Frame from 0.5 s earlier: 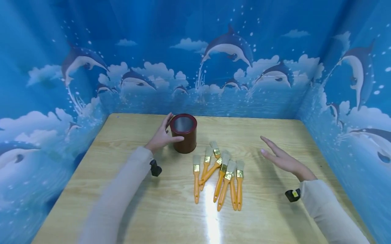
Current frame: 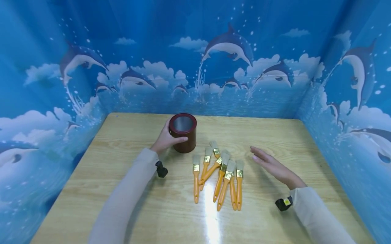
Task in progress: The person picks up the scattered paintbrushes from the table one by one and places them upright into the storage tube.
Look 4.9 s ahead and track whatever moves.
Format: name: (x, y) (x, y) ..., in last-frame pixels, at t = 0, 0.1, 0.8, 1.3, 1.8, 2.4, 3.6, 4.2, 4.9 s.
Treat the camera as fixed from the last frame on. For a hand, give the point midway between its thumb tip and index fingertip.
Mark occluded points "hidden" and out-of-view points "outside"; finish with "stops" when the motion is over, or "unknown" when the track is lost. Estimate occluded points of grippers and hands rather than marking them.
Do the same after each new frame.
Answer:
orange-handled paintbrush: (239, 185) (239, 185) (239, 185) (239, 185) (244, 185) (251, 177) (209, 110) (190, 115) (181, 128)
right hand: (252, 152) (250, 154) (243, 170) (239, 171) (240, 173) (246, 167) (210, 108) (189, 111) (193, 116)

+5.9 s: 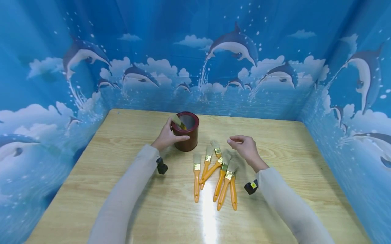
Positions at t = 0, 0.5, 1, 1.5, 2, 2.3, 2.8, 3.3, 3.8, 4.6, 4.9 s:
orange-handled paintbrush: (225, 185) (225, 185) (225, 185) (226, 184) (232, 185) (238, 184) (243, 180) (243, 164) (228, 145) (205, 109) (198, 106)
right hand: (229, 139) (237, 159) (236, 169) (229, 173) (231, 174) (234, 173) (240, 164) (239, 152) (230, 134) (208, 103) (199, 99)

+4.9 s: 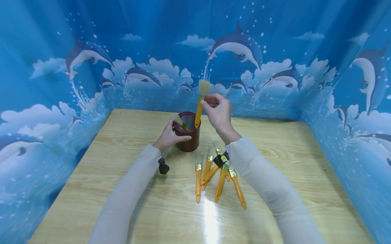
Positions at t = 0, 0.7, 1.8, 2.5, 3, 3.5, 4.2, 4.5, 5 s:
orange-handled paintbrush: (200, 106) (192, 113) (186, 124) stops
orange-handled paintbrush: (237, 186) (237, 186) (237, 186) (237, 186) (237, 186) (239, 187) (247, 178) (249, 168) (239, 153)
right hand: (202, 99) (192, 105) (210, 121) (229, 154) (232, 169) (233, 172) (244, 167) (246, 156) (241, 140)

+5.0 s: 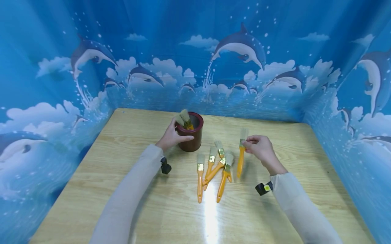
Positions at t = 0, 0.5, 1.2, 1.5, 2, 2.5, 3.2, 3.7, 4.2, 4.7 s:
orange-handled paintbrush: (242, 153) (232, 139) (214, 110) (209, 106) (198, 113) (191, 123) stops
right hand: (244, 141) (235, 129) (219, 103) (212, 100) (199, 107) (199, 110) (212, 133) (224, 152) (229, 167) (227, 170)

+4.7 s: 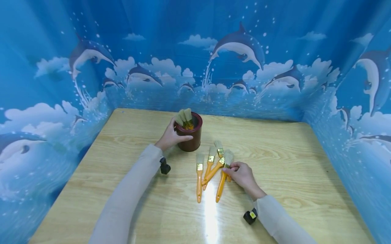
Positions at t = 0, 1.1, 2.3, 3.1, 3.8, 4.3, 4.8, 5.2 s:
orange-handled paintbrush: (224, 177) (238, 169) (225, 119) (205, 105) (198, 114) (192, 122) stops
right hand: (226, 169) (236, 158) (225, 116) (205, 101) (198, 110) (207, 118) (216, 142) (225, 157)

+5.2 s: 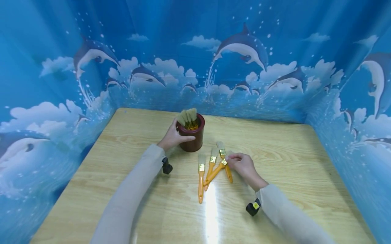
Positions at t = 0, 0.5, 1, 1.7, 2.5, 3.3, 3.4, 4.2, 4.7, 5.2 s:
orange-handled paintbrush: (218, 169) (218, 169) (218, 168) (231, 171) (225, 141) (209, 106) (207, 105) (191, 123) stops
right hand: (227, 158) (226, 164) (225, 163) (229, 159) (228, 130) (213, 98) (209, 98) (202, 109) (214, 129) (222, 143)

